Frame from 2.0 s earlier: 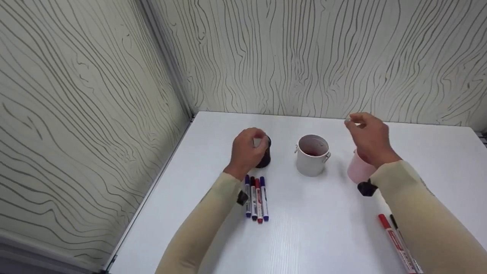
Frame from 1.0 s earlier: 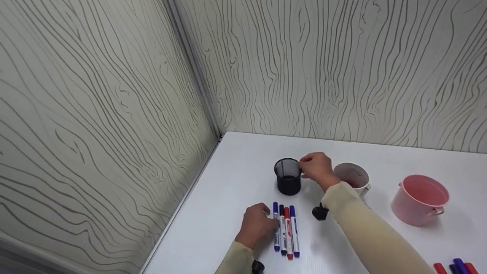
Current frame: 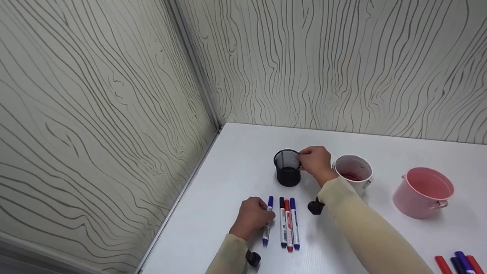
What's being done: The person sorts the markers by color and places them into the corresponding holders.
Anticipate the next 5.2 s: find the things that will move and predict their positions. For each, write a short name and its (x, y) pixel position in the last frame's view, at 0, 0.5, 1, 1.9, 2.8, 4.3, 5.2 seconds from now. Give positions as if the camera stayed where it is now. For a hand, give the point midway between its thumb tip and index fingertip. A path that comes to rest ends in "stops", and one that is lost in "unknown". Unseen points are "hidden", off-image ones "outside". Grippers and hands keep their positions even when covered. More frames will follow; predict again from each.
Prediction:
blue-capped marker: (268, 221) (269, 217) (269, 210) (270, 200) (271, 193) (275, 176) (274, 170)
left hand: (276, 219) (278, 214) (277, 210) (278, 204) (279, 198) (282, 181) (282, 175)

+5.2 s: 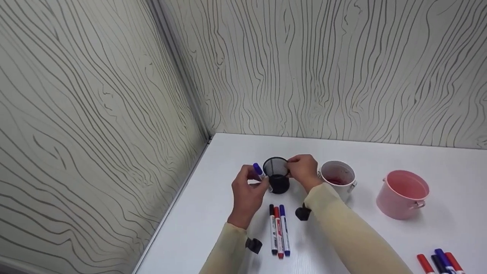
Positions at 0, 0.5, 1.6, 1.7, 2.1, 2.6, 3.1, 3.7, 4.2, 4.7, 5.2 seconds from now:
blue-capped marker: (263, 177) (262, 171) (269, 162) (269, 162) (271, 164) (279, 174) stops
black-capped marker: (273, 229) (273, 229) (273, 229) (273, 229) (273, 229) (273, 229) (273, 229) (273, 229) (273, 229) (273, 229) (262, 231)
red-capped marker: (279, 232) (279, 232) (279, 232) (279, 232) (279, 232) (279, 232) (279, 232) (279, 232) (279, 232) (279, 232) (266, 234)
left hand: (271, 182) (270, 175) (275, 167) (276, 168) (276, 168) (265, 178) (267, 196) (282, 212) (288, 223) (291, 225) (284, 227)

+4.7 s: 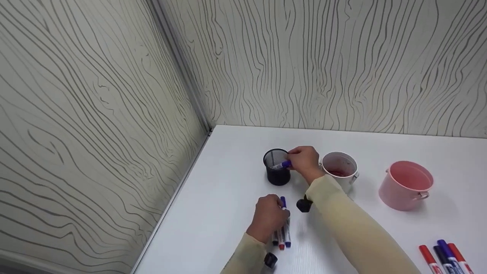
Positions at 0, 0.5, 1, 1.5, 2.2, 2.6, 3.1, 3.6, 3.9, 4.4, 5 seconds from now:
blue-capped marker: (286, 221) (280, 220) (273, 219) (273, 218) (273, 210) (274, 205) (274, 199) (274, 194) (275, 190) (276, 187) (276, 181)
black-capped marker: (274, 228) (262, 223) (253, 227) stops
red-capped marker: (280, 228) (267, 225) (259, 227) stops
left hand: (291, 217) (285, 219) (280, 216) (280, 214) (279, 206) (279, 201) (280, 196) (280, 191) (281, 189) (282, 187) (283, 182)

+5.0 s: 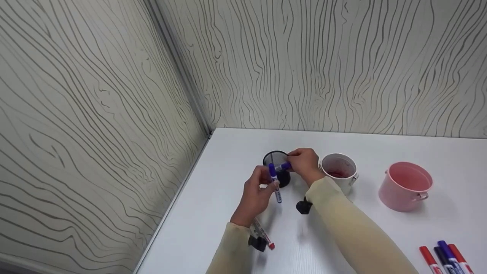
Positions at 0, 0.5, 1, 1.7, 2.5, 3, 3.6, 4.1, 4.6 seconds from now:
blue-capped marker: (275, 183) (275, 180) (273, 175) (272, 167) (271, 157) (268, 152) (270, 156) (274, 162) (274, 162)
left hand: (282, 184) (282, 181) (280, 175) (279, 168) (276, 159) (273, 155) (274, 158) (269, 159) (271, 167)

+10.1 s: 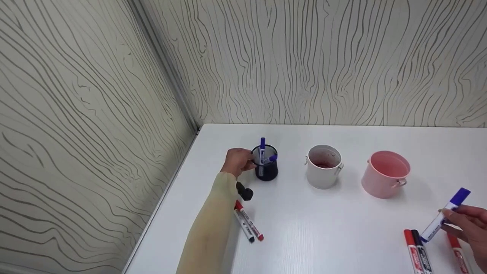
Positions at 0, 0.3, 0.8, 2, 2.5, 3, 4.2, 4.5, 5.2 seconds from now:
thick blue-capped marker: (445, 215) (445, 213) (444, 212) (416, 198) (405, 193) (395, 189) (374, 182) (369, 181) (360, 175)
right hand: (453, 214) (454, 215) (456, 214) (425, 199) (414, 195) (402, 192) (380, 188) (375, 187) (366, 180)

